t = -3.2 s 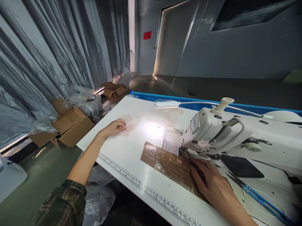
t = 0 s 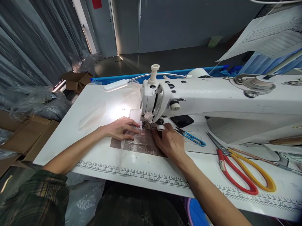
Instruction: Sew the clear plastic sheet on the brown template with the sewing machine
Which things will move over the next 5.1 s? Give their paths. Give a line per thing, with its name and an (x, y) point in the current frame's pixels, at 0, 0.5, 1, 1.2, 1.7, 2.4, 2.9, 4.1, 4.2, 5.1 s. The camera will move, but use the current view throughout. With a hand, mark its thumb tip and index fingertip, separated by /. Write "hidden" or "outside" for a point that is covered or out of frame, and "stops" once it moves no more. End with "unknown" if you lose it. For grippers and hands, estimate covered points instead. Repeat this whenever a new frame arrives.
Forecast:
translucent pinkish sheet: (136, 139) (134, 140) (129, 159) (134, 142) (133, 135) (132, 134) (134, 135) (138, 141) stops
left hand: (133, 138)/(139, 134) (133, 127)/(136, 131) (129, 135)/(132, 137) (133, 127)/(136, 127) (139, 119)/(139, 122) unknown
right hand: (155, 129)/(157, 130) (147, 133)/(145, 135) (132, 153)/(132, 159) (140, 144)/(141, 143) (144, 143)/(136, 138) (145, 144)/(136, 136) (143, 145)/(136, 136) (149, 139)/(139, 136) (149, 140)/(139, 136) (147, 139)/(138, 133)

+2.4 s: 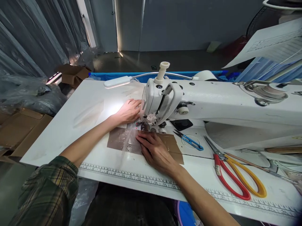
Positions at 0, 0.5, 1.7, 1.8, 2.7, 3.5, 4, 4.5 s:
translucent pinkish sheet: (130, 134) (132, 135) (136, 142) (136, 141) (137, 142) (135, 139) stops
right hand: (143, 145)/(134, 137) (141, 146)/(135, 136) (148, 141)/(137, 136) stops

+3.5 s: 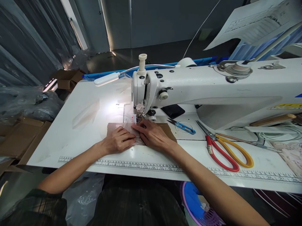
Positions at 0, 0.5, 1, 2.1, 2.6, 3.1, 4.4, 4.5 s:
left hand: (134, 143)/(135, 141) (132, 142)/(133, 140) (132, 142)/(133, 141) (132, 143)/(132, 127) (131, 138)/(130, 128) (134, 133)/(132, 125) (135, 128)/(136, 119) (135, 128)/(136, 119)
right hand: (140, 132)/(133, 126) (142, 132)/(133, 126) (142, 133)/(134, 127) (143, 137)/(134, 135) (143, 137)/(134, 135) (143, 138)/(133, 135) (143, 135)/(135, 130) (143, 134)/(135, 130)

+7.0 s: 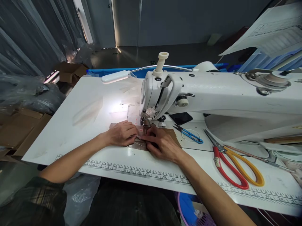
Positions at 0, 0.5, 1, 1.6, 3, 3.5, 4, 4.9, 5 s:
translucent pinkish sheet: (138, 132) (139, 133) (140, 132) (140, 134) (137, 127) (136, 125) (135, 122) hidden hidden
left hand: (136, 135)/(137, 135) (137, 136)/(138, 137) (137, 139)/(137, 138) (137, 139)/(138, 138) (138, 140)/(139, 129) (138, 137)/(140, 125) (138, 135)/(140, 123) (118, 111)/(119, 107) (102, 105)/(102, 101)
right hand: (148, 142)/(138, 138) (148, 143)/(138, 141) (149, 139)/(140, 132) (148, 138)/(139, 132) (147, 135)/(141, 128) (150, 132)/(143, 128) (155, 125)/(151, 127) unknown

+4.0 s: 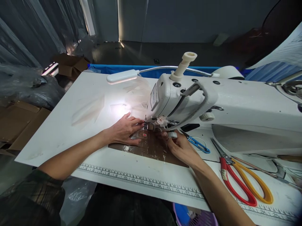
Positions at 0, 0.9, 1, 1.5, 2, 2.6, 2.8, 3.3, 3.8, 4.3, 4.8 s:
translucent pinkish sheet: (88, 111) (88, 111) (88, 111) (80, 111) (134, 177) (130, 145) (131, 143) (131, 139) (137, 136) (134, 132) (136, 132)
left hand: (141, 140)/(144, 126) (121, 112)/(122, 107) (104, 105)/(104, 100) (87, 101)/(87, 105) (138, 166)/(147, 152) (121, 136)/(129, 134) (135, 164)/(141, 139) (128, 135)/(131, 130) (136, 143)/(144, 129) outside (137, 151)/(144, 128)

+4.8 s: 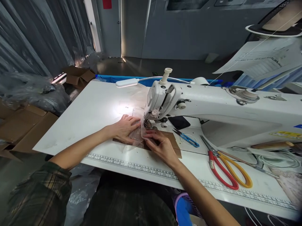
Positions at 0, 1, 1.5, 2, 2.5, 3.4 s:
translucent pinkish sheet: (137, 131) (144, 135) (144, 134) (143, 133) stops
left hand: (138, 144)/(144, 126) (139, 141)/(144, 141) (140, 137)/(140, 141) (140, 139)/(136, 140) stops
right hand: (146, 138)/(143, 138) (150, 132)/(143, 128) (149, 134)/(142, 129) (149, 134)/(142, 128) (149, 135)/(142, 128) (149, 137)/(142, 132)

